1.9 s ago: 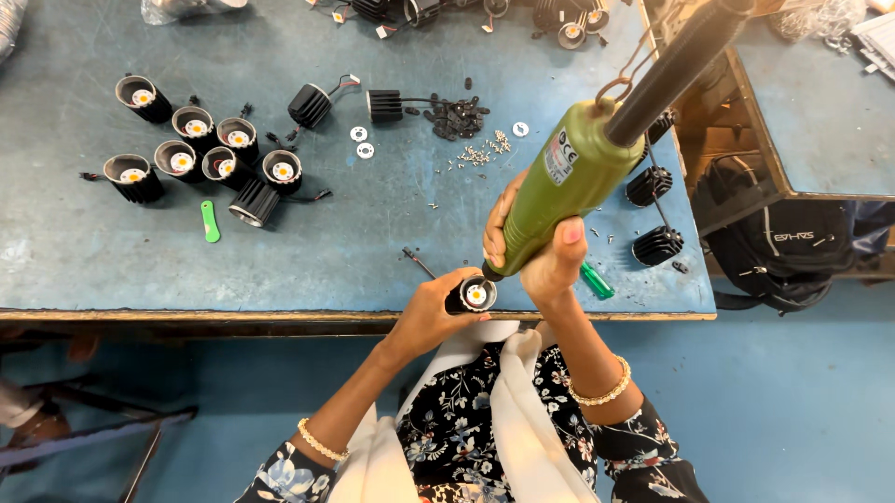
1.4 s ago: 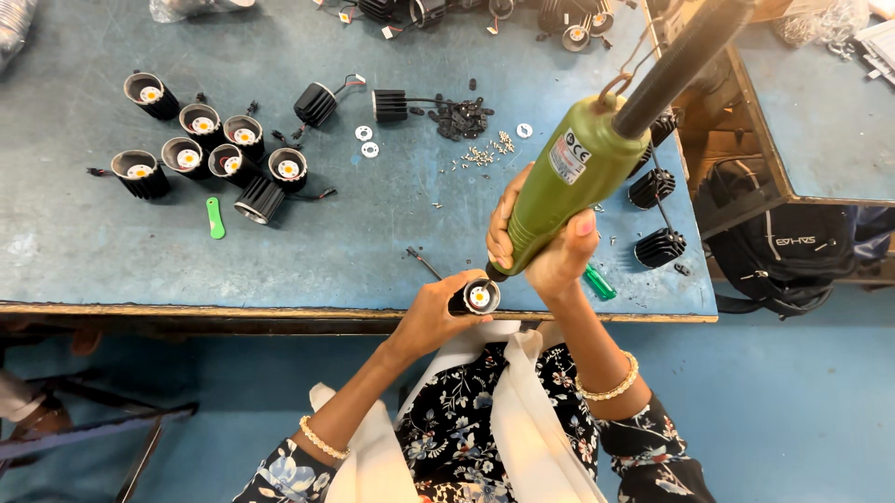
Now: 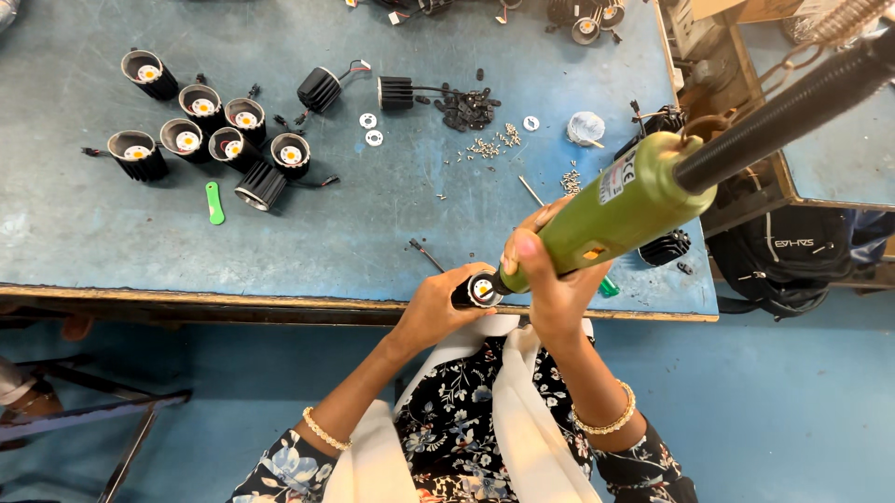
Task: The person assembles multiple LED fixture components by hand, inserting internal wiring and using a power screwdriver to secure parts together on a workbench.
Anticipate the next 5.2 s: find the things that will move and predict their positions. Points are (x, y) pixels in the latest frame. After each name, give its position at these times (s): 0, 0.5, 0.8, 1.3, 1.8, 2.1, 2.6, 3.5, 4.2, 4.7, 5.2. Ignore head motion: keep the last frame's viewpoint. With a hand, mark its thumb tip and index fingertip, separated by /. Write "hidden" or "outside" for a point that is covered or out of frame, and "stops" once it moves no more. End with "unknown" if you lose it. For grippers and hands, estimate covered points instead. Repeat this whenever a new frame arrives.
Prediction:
black finned LED housing with wire: (477, 292) (476, 292) (479, 292) (479, 294) (509, 289) (516, 296) (505, 309) (480, 265) (482, 271) stops
olive green power screwdriver: (608, 212) (578, 218) (656, 190) (773, 140) outside stops
left hand: (494, 311)/(490, 268) (494, 310)/(491, 272) (493, 311)/(489, 270) (495, 312)/(489, 271) (537, 313)/(496, 267) (542, 318)/(503, 277) (527, 334)/(502, 290) (499, 290)/(501, 236) (497, 296)/(496, 246) (491, 290)/(490, 255) (488, 286)/(489, 258)
right hand: (528, 241)/(546, 224) (496, 235)/(517, 227) (549, 215)/(576, 201) (723, 205)/(747, 170) (547, 305)/(524, 295) (552, 283)/(541, 276) (530, 293)/(529, 285) (499, 261)/(500, 254) (507, 267)/(509, 259) (504, 280)/(510, 281) (497, 291)/(499, 286)

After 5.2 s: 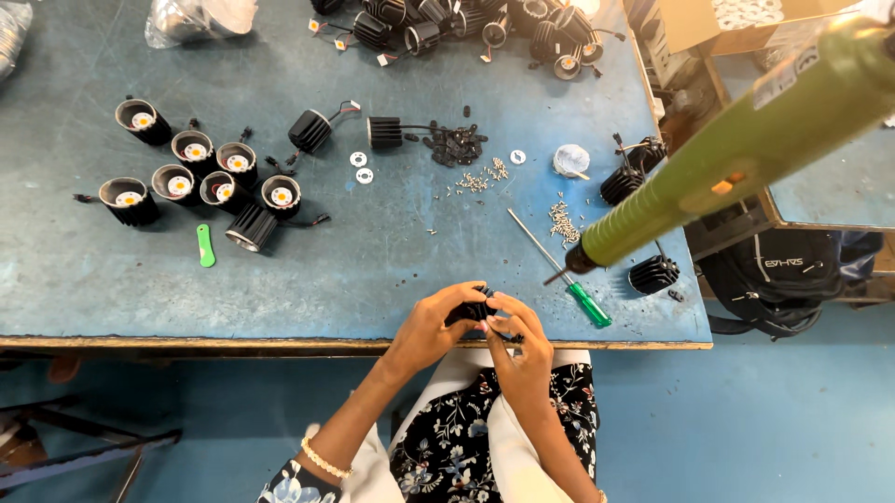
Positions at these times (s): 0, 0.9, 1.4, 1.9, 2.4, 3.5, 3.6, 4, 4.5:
black finned LED housing with wire: (471, 309) (474, 305) (479, 306) (477, 305) (481, 297) (482, 303) (483, 302) (503, 309) (496, 305)
left hand: (478, 322)/(478, 294) (474, 325)/(480, 301) (477, 325)/(484, 306) (482, 324)/(484, 303) (484, 317)/(484, 296) (487, 320)/(488, 297) (489, 320)/(489, 298) (502, 326)/(505, 303) (503, 322)/(504, 311)
right hand: (487, 327)/(489, 323) (483, 334)/(488, 336) (505, 356)/(488, 332) (592, 198)/(585, 188) (489, 145)/(485, 131) (508, 209)/(504, 198) (528, 260)/(527, 242) (524, 313)/(523, 304) (515, 317)/(517, 306)

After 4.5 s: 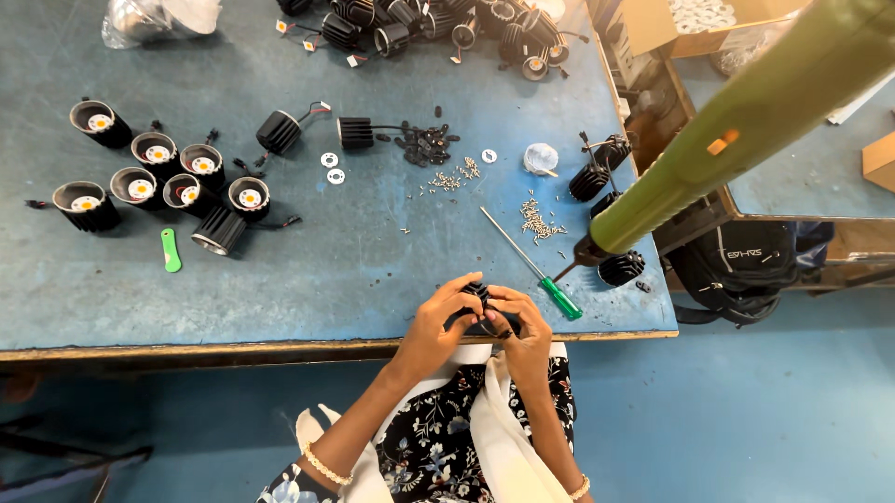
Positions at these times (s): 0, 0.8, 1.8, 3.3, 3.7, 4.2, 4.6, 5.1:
left hand: (477, 319)/(477, 309) (474, 319)/(479, 317) (467, 304)/(476, 295) (475, 301)/(482, 292) stops
right hand: (489, 314)/(490, 303) (489, 307)/(489, 297) (496, 325)/(479, 299) (483, 170)/(483, 169) (509, 227)/(506, 221) (553, 270)/(552, 267) (574, 266)/(576, 263) (576, 235)/(590, 240)

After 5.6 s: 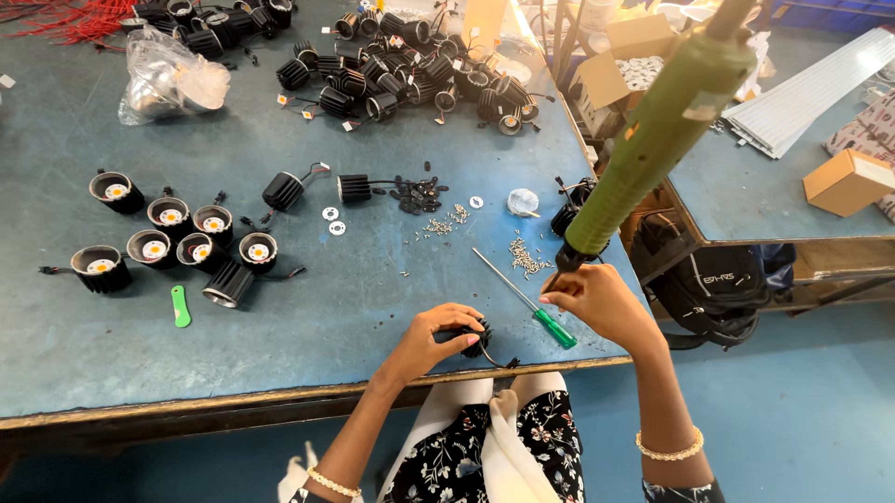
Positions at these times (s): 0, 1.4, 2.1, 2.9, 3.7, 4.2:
olive green power screwdriver: (646, 147) (565, 239) stops
left hand: (473, 339)/(477, 330) (474, 341)/(480, 330) (474, 342)/(480, 328) (488, 368)/(488, 359) (473, 356)/(476, 334) (474, 359)/(477, 334)
right hand: (545, 300)/(550, 296) (587, 260)/(550, 235) (570, 262)/(539, 237) (561, 253)/(530, 236) (559, 256)/(526, 238) (557, 262)/(527, 238)

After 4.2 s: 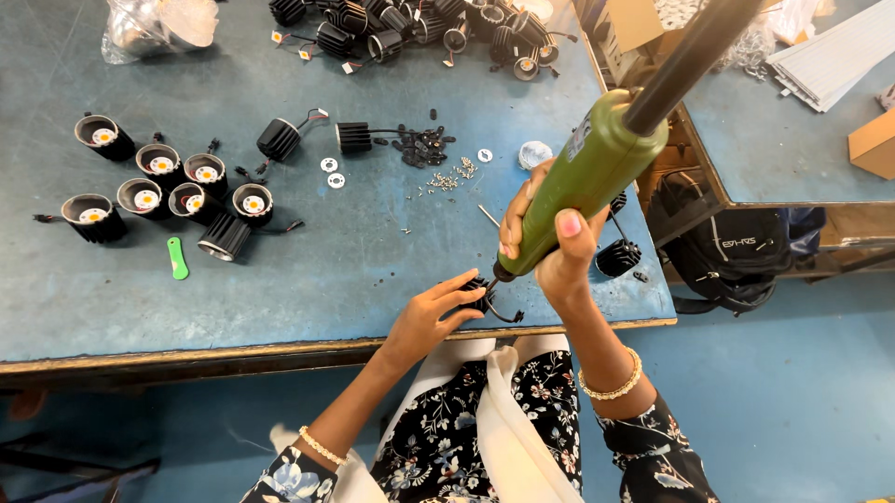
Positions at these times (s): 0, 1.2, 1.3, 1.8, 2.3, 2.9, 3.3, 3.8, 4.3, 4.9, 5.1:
olive green power screwdriver: (576, 184) (585, 186) (587, 187) (584, 197) (593, 197) (591, 202) (645, 187) (645, 171) (555, 129) stops
green-handled manual screwdriver: (491, 218) (491, 218) (491, 218) (491, 218) (491, 218) (491, 218) (491, 218) (491, 218) (491, 218) (597, 263) (563, 267)
right hand: (568, 215)/(537, 190) (573, 207)/(542, 188) (574, 209)/(543, 188) (570, 217)/(539, 196) (577, 214)/(543, 196) (577, 219)/(538, 195) (642, 211)/(575, 191) (637, 199)/(588, 178) (596, 251)/(599, 249) (660, 268)/(659, 255) (618, 269)/(623, 259)

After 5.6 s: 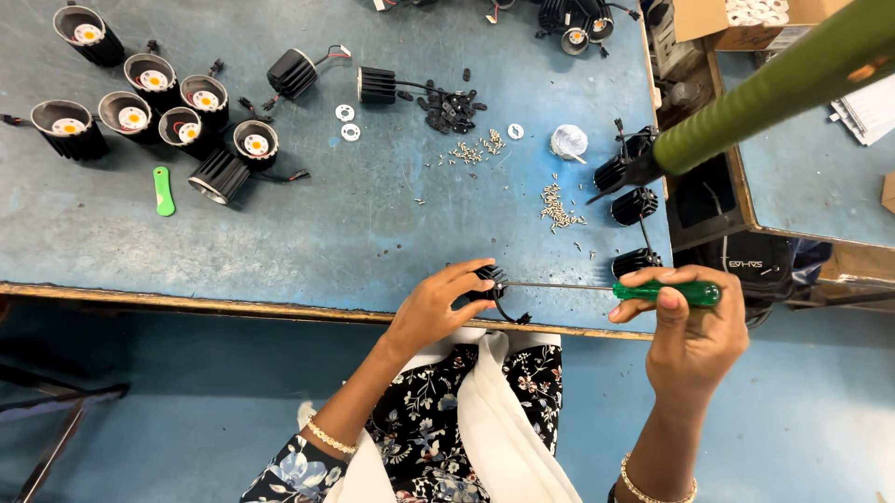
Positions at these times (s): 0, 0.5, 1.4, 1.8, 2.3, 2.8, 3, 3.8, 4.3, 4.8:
green-handled manual screwdriver: (613, 289) (608, 284) (576, 267) (574, 251) (558, 255) (555, 255) (561, 257) (562, 248) (565, 258) (558, 269)
right hand: (666, 287)/(669, 277) (668, 284)/(671, 279) (610, 264)/(605, 248) (626, 257)/(636, 224) (599, 248)/(594, 197) (592, 272)/(598, 218) (599, 261)/(575, 237) (603, 257)/(606, 212) (604, 245)/(594, 215) (593, 268)/(564, 241)

